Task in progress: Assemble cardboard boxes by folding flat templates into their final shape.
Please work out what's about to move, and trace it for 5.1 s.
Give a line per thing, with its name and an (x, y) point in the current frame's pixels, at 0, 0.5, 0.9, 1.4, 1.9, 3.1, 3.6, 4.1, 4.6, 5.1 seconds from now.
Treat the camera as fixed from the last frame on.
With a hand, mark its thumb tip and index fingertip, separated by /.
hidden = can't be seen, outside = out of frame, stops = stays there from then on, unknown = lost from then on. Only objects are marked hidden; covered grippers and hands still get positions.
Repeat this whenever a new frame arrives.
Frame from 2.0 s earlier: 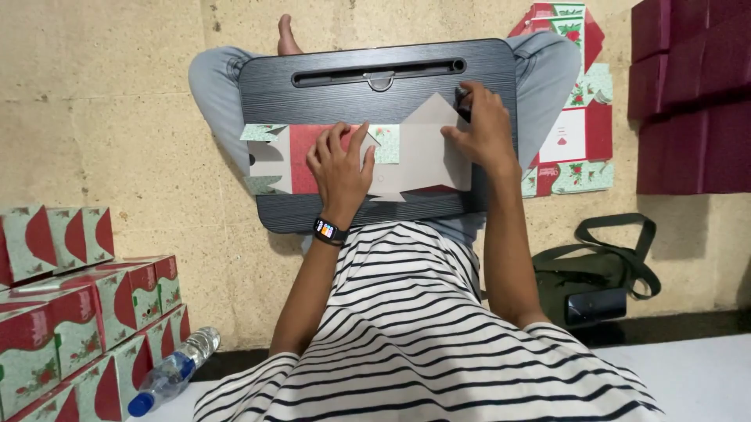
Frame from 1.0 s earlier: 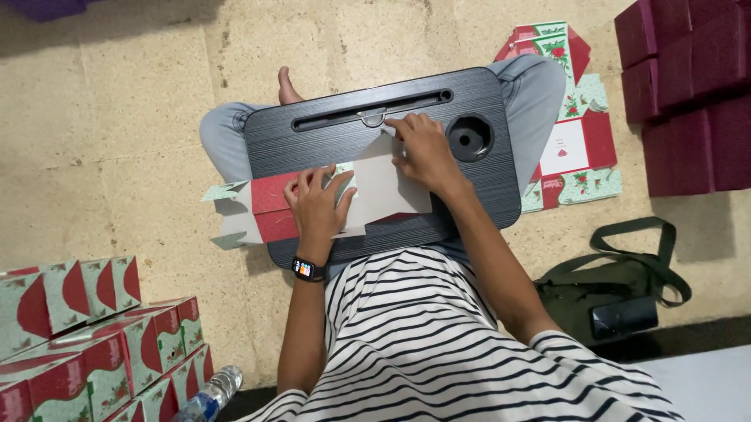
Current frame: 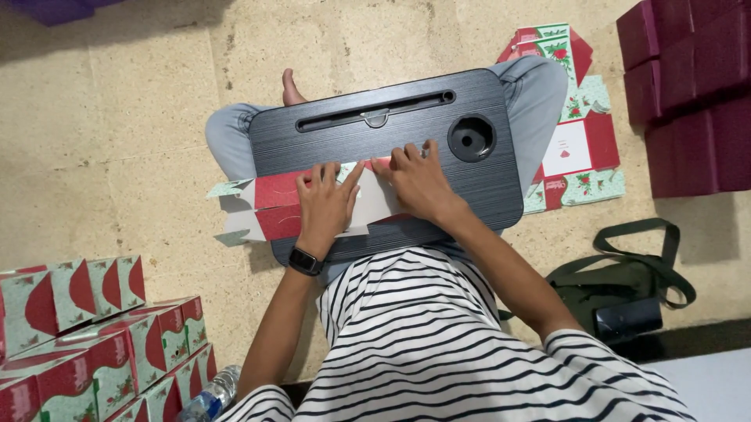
red and green floral cardboard box: (338, 199) (339, 201) (343, 200) (350, 203) (332, 129) (357, 161) (365, 173) (380, 203) (386, 202) (388, 195)
left hand: (357, 187)/(363, 167) (357, 188)/(363, 167) (358, 188)/(362, 158) (356, 214)/(354, 173) (311, 125)/(308, 117) (341, 207)/(341, 195) (365, 197)/(366, 195) (384, 215)/(391, 208) (387, 211)/(391, 206) (383, 223)/(374, 191)
right hand: (402, 183)/(378, 173) (425, 181)/(411, 163) (429, 178)/(411, 159) (484, 173)/(471, 163) (508, 168)/(499, 160) (455, 176)/(456, 163) (463, 183)/(459, 181) (468, 186)/(465, 181) (450, 195)/(448, 192) (455, 184)/(448, 183)

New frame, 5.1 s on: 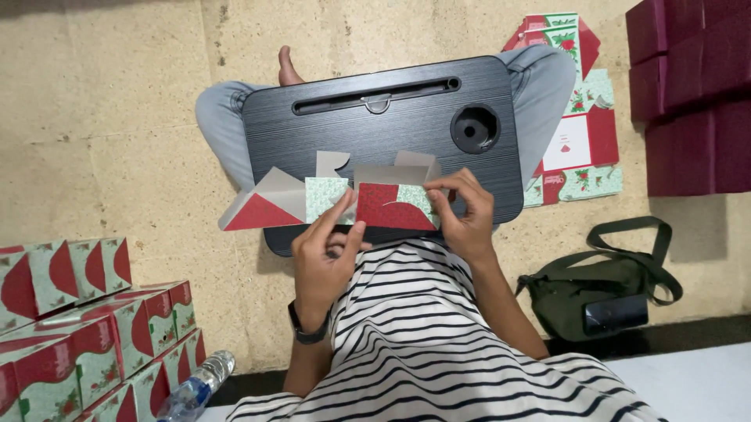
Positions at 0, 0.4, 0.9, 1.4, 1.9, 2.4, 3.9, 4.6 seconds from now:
red and green floral cardboard box: (364, 197) (368, 198) (368, 206) (370, 208) (372, 207) (388, 204) (401, 204) (410, 202)
left hand: (357, 226)/(349, 193) (331, 206)/(317, 180) (365, 212)/(344, 186) (360, 207)/(360, 190) (365, 210)/(368, 195) (412, 265)/(401, 193) (366, 236)/(366, 187) (402, 240)/(400, 222)
right hand: (432, 188)/(425, 186) (440, 183)/(435, 182) (422, 200)/(415, 200) (419, 202)/(414, 201) (417, 202)/(412, 202) (414, 212)/(408, 208) (424, 239)/(422, 227) (413, 238)/(410, 218)

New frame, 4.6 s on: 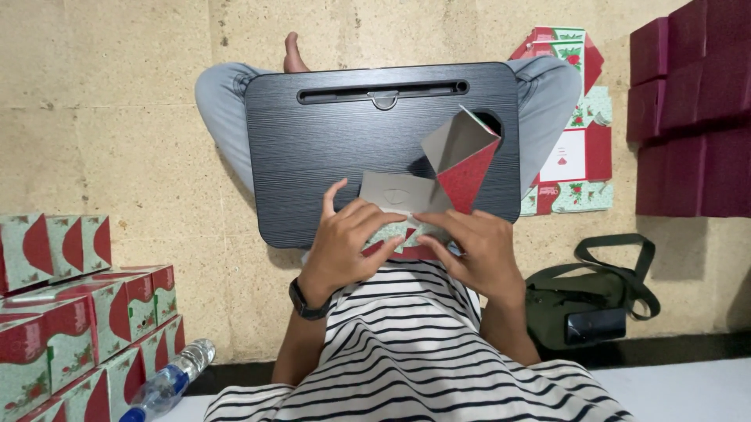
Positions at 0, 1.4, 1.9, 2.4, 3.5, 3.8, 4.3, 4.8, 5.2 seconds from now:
red and green floral cardboard box: (417, 202) (422, 204) (415, 210) (409, 210) stops
left hand: (404, 239)/(404, 220) (393, 228)/(397, 201) (394, 227)/(397, 202) (391, 218)/(396, 205) (394, 219)/(397, 186) (393, 220)/(395, 185) (395, 219)/(398, 186) (391, 210)/(395, 196) (395, 217)/(390, 196)
right hand: (417, 238)/(416, 217) (422, 217)/(431, 198) (434, 211)/(443, 184) (434, 209)/(435, 189) (429, 204)/(427, 194) (424, 205)/(424, 196) (423, 209)/(418, 202) stops

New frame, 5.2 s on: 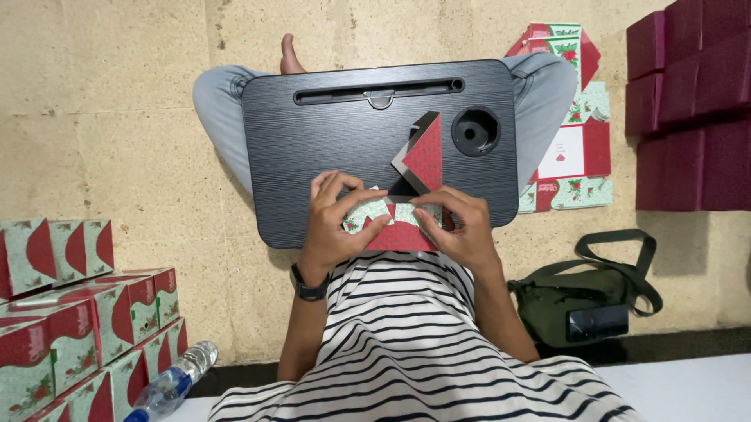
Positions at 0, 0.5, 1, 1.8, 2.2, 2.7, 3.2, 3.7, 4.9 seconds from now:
red and green floral cardboard box: (401, 211) (402, 210) (402, 211) (402, 215) (402, 216) (403, 211) (403, 212) (395, 192) (389, 178)
left hand: (391, 215)/(386, 194) (388, 210)/(373, 181) (375, 198)/(379, 190) (388, 203)/(386, 185) (390, 210)/(392, 196) (381, 261)/(372, 193) (381, 260)/(373, 197) (384, 245)/(365, 194) (362, 197)/(358, 185)
right hand: (415, 209)/(411, 202) (414, 209)/(411, 205) (414, 208)/(410, 204) (411, 212)/(409, 205) (411, 212)/(409, 208) (415, 204)/(411, 199) (416, 206)/(413, 199) (436, 196)/(446, 168) (448, 172)/(444, 169)

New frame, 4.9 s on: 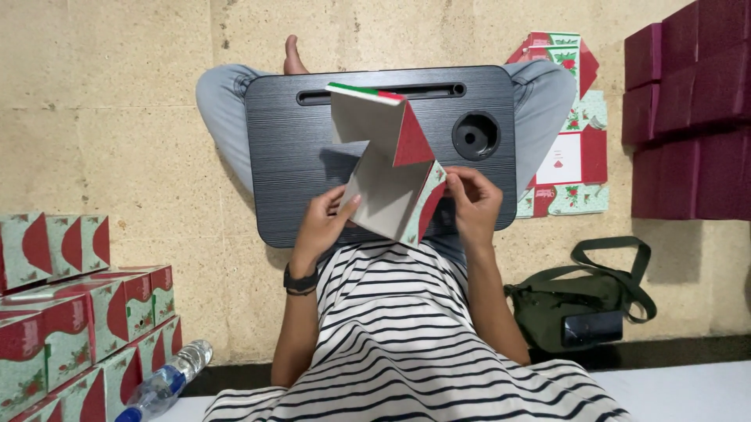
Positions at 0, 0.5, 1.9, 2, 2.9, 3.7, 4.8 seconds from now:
red and green floral cardboard box: (390, 178) (388, 177) (403, 169) (402, 168) stops
left hand: (363, 196)/(359, 185) (353, 188)/(348, 172) (381, 222)/(379, 182) (376, 213)/(378, 185) (374, 208)/(378, 201) (374, 183)/(345, 142) (365, 206)/(370, 200)
right hand: (448, 174)/(445, 170) (441, 169)/(425, 147) (443, 200)/(442, 178) (443, 199)/(442, 178) (438, 193)/(445, 182) (431, 185)/(443, 142) (423, 201)/(438, 181)

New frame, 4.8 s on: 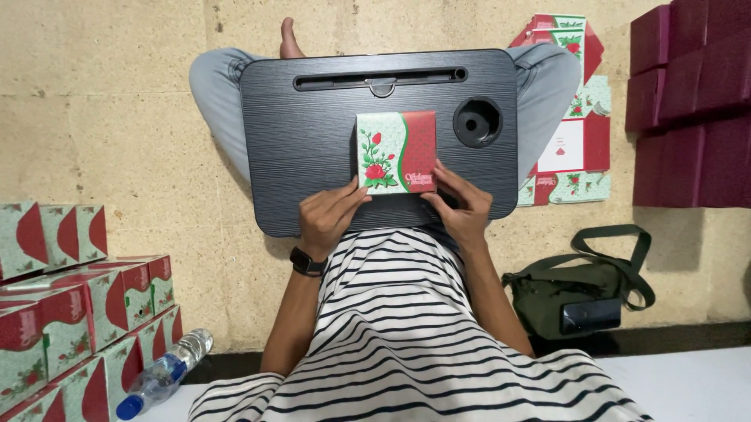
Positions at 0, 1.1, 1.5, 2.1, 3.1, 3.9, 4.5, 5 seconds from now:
red and green floral cardboard box: (397, 154) (394, 215) (394, 217) (393, 215) (383, 177) (415, 193) (408, 204) (407, 207)
left hand: (363, 197)/(367, 191) (381, 204)/(382, 198) (384, 199)/(384, 199) (361, 207)/(366, 203) (330, 171)/(333, 175) (359, 185)/(378, 178) (350, 176)/(360, 175) (346, 179)/(348, 178)
right hand: (422, 193)/(438, 171) (410, 198)/(413, 193) (395, 201)/(399, 197) (429, 199)/(423, 197) (406, 216)/(425, 149) (481, 186)/(433, 149) (473, 201)/(441, 155) (469, 209)/(440, 159)

